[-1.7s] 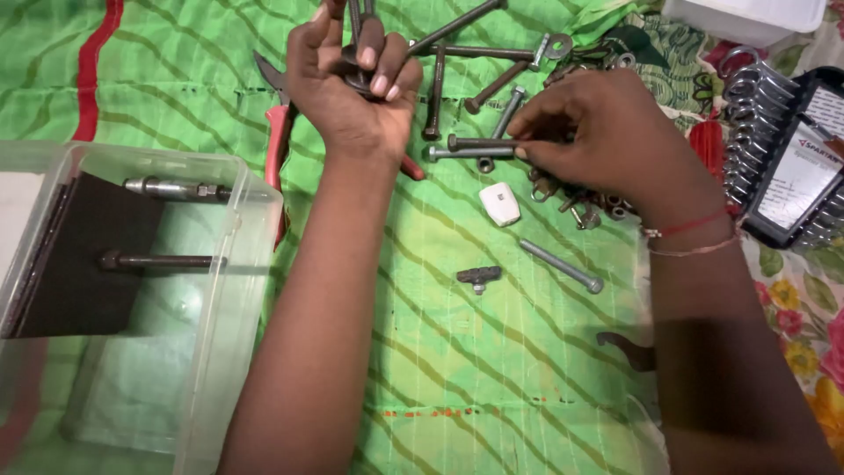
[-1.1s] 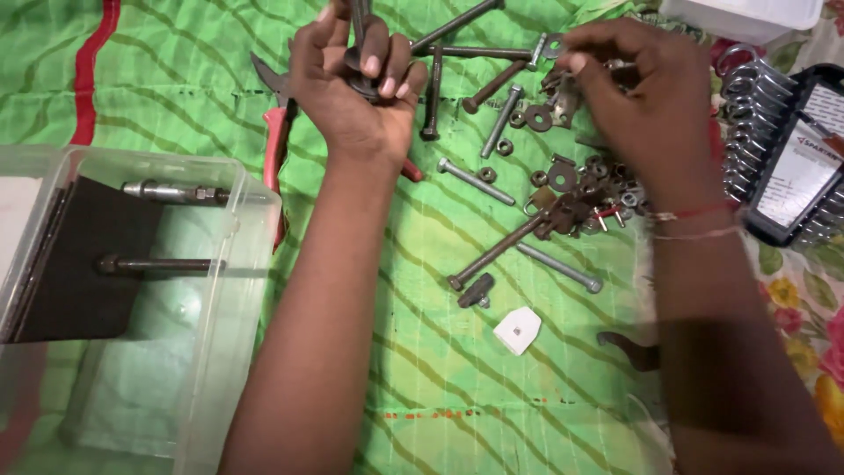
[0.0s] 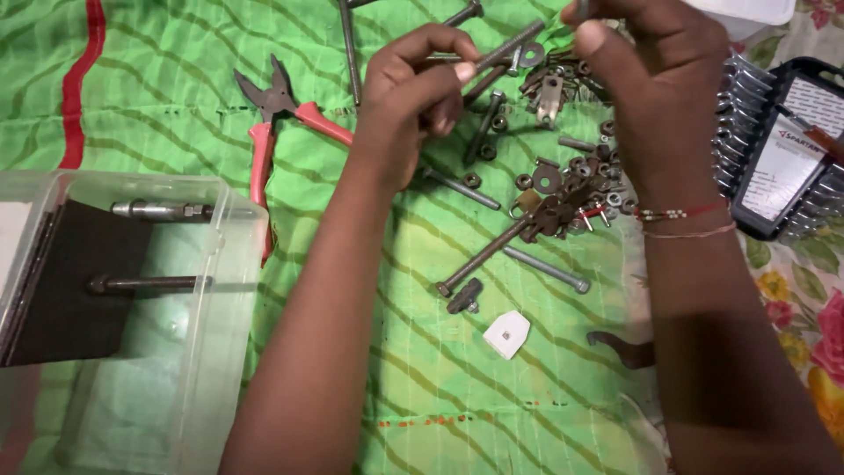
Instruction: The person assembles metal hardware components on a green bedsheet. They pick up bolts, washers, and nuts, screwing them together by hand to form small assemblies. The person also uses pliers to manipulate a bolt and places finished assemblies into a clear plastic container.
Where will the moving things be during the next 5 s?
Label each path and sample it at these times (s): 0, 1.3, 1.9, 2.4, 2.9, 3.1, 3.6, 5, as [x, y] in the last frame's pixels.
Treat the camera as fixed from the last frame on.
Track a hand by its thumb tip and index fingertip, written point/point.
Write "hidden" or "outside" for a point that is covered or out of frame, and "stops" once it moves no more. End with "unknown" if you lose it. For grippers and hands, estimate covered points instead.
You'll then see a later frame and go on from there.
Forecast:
long dark bolt with stacked washers: [491, 59] [475, 54] [456, 49] [459, 42] [463, 46] [464, 49] [475, 44] [473, 61]
dark round washer: [583, 9] [442, 112] hidden hidden hidden hidden hidden hidden
grey round washer: [530, 55] [530, 55] [530, 55] [530, 55] [530, 55] [532, 57] [553, 6] [490, 39]
left hand: [462, 71]/[470, 61] [441, 24]/[507, 36] [440, 35]/[463, 57] [442, 38]/[462, 59] [449, 41]/[467, 63] [452, 41]/[469, 64] [460, 50]/[470, 67] [449, 19]/[485, 40]
right hand: [585, 29]/[576, 15] [482, 85]/[470, 17] [572, 89]/[552, 32] [561, 84]/[527, 74] [553, 90]/[545, 79] [555, 96]/[540, 74] [572, 27]/[572, 11] [530, 63]/[536, 33]

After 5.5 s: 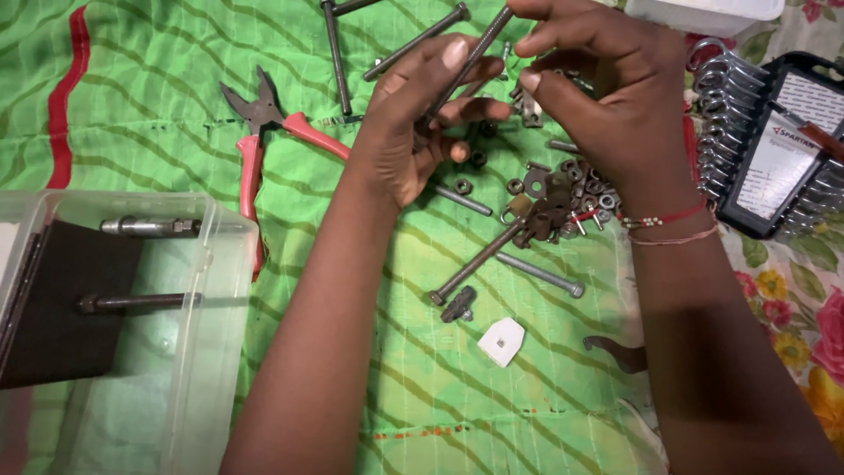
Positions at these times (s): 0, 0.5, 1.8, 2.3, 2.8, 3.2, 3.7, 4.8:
long dark bolt with stacked washers: [467, 66] [470, 61] [486, 82] [486, 91] [479, 102] [486, 104] [481, 124] [480, 126]
small thin washer: hidden hidden [561, 21] [538, 47] [492, 92] [462, 116] hidden hidden
left hand: [449, 54]/[470, 46] [463, 69]/[462, 52] [481, 86]/[479, 70] [485, 95]/[486, 79] [446, 49]/[481, 60] [451, 57]/[479, 66] [453, 61]/[452, 95] [457, 55]/[480, 100]
right hand: [525, 70]/[524, 39] [617, 54]/[614, 35] [566, 31]/[586, 10] [540, 55]/[556, 35] [489, 99]/[503, 81] [474, 113]/[496, 17] [464, 120]/[473, 94] [466, 144]/[464, 96]

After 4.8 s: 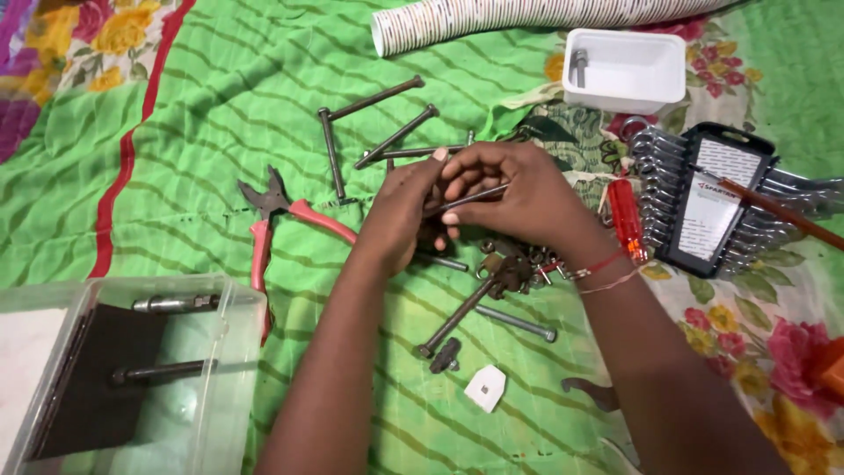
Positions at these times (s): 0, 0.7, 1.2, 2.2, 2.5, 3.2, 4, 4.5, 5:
long dark bolt with stacked washers: [462, 202] [435, 148] [407, 152] [514, 145] [516, 148] [514, 140] [430, 164] [402, 151] [417, 147]
left hand: [438, 151]/[461, 182] [397, 132]/[409, 167] [363, 127]/[390, 189] [464, 175]/[482, 139] [459, 173]/[486, 160] [446, 143]/[472, 156] [383, 135]/[390, 187] [354, 141]/[371, 186] [370, 134]/[394, 163]
right hand: [450, 217]/[446, 180] [550, 109]/[540, 114] [523, 144]/[518, 139] [546, 102]/[541, 115] [572, 85]/[556, 108] [581, 91]/[563, 112] [505, 155]/[487, 154] [545, 152]/[555, 142] [513, 259]/[514, 232]

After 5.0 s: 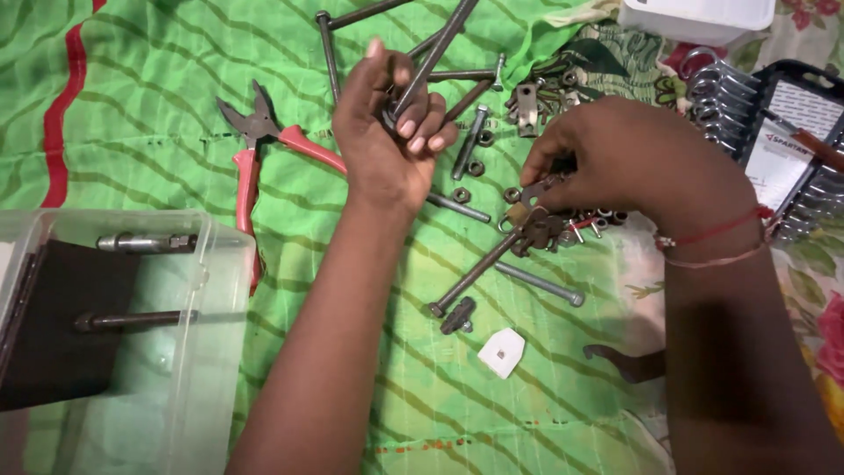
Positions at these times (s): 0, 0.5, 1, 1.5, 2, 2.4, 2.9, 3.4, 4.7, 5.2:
long dark bolt with stacked washers: [429, 63] [494, 78] [497, 89] [500, 100] [487, 101] [495, 105] [419, 58] [373, 47] [282, 24] [440, 67]
square metal washer: [535, 193] [610, 11] [568, 48] [516, 87] [484, 99] [448, 140] hidden hidden hidden hidden
flat metal plate with holes: hidden [578, 121] [578, 121] [578, 121] [578, 121] [578, 121] [578, 121] [578, 121] [683, 41] [575, 34]
left hand: [369, 43]/[398, 85] [488, 97]/[483, 85] [492, 105]/[490, 93] [491, 104]/[494, 94] [426, 42]/[492, 82] [413, 32]/[511, 69] [406, 37]/[396, 86] [351, 43]/[356, 76] [247, 23]/[286, 52] [441, 77]/[426, 66]
right hand: [533, 210]/[535, 178] [593, 25]/[621, 30] [564, 68]/[587, 55] [524, 103]/[567, 76] [502, 99]/[505, 70] [492, 106]/[498, 82] [578, 60]/[573, 58] [694, 67]/[682, 59] [674, 53]/[693, 38] [566, 55]/[581, 28]

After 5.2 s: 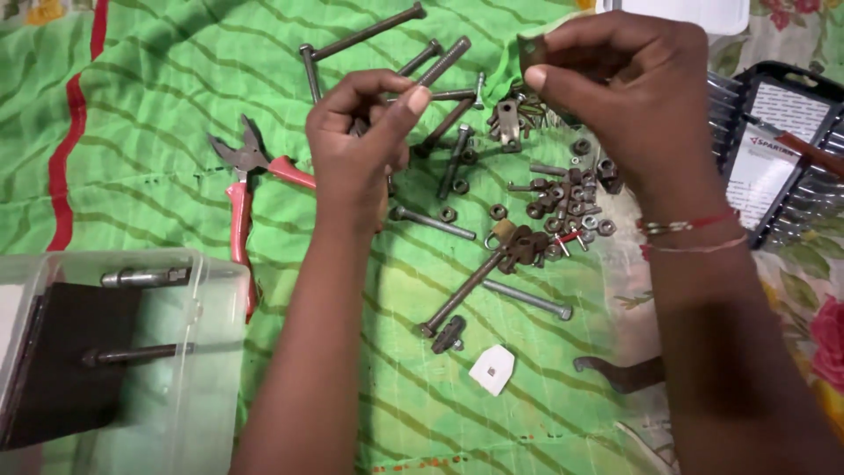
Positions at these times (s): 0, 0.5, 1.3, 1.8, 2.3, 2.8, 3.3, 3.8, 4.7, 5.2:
long dark bolt with stacked washers: [415, 90] [440, 107] [434, 121] [263, 71] [270, 69] [271, 70] [280, 76] [292, 76] [290, 83] [329, 77]
flat metal plate with holes: [533, 55] [498, 72] [487, 93] [556, 77] [562, 86] [567, 95] [573, 103] [573, 103] hidden hidden
shiny metal plate with holes: [508, 124] [508, 124] [508, 124] [508, 124] [512, 123] [555, 87] [517, 182] stops
small brass padlock: [501, 232] [501, 232] [501, 232] [501, 232] [501, 232] [501, 232] [501, 232] [504, 234] [519, 124] [515, 131]
rusty cross-shaped metal clamp: [522, 248] [522, 248] [522, 248] [522, 248] [522, 248] [522, 248] [523, 248] [550, 298] stops
left hand: [417, 99]/[402, 89] [443, 116]/[430, 104] [425, 126]/[407, 128] [249, 79]/[281, 88] [251, 73]/[280, 79] [251, 76]/[281, 78] [258, 74]/[289, 80] [272, 70]/[297, 98] [269, 73]/[297, 85] [320, 76]/[323, 91]
right hand: [534, 71]/[548, 44] [510, 81]/[519, 70] [499, 99]/[511, 105] [566, 85]/[568, 36] [502, 177]/[508, 101] [587, 71]/[579, 53] [529, 275]/[502, 238] [510, 242]/[497, 223] [549, 123]/[529, 108] [494, 203]/[483, 183]

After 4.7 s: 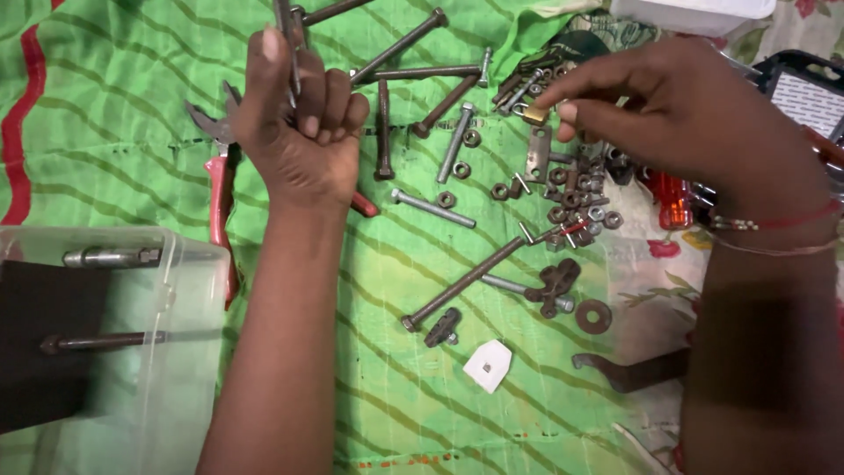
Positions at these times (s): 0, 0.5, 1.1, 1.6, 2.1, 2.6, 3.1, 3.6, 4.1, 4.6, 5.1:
long dark bolt with stacked washers: [289, 55] [332, 51] [452, 113] [453, 120] [462, 128] [456, 128] [405, 76] [430, 109] [440, 113] [446, 115] [451, 118]
small brass padlock: [533, 113] [529, 122] [523, 133] stops
hex nut: [516, 189] [502, 186] [531, 81] [531, 101] [532, 121] hidden hidden hidden hidden hidden hidden
left hand: [267, 43]/[297, 59] [322, 50]/[325, 67] [450, 120]/[434, 112] [406, 80]/[427, 107] [458, 105]/[423, 127] [455, 99]/[419, 130] [386, 63]/[372, 107] [422, 88]/[393, 121] [431, 88]/[403, 119] [440, 91]/[407, 117] [448, 91]/[407, 121]
right hand: [566, 114]/[544, 97] [502, 197]/[492, 175] [535, 98]/[543, 61] [528, 119]/[531, 95] [527, 106]/[536, 129] [522, 136]/[521, 100] [510, 142]/[511, 103] [507, 119]/[517, 94] [503, 114]/[512, 82] [503, 117]/[501, 88] [522, 88]/[543, 130]

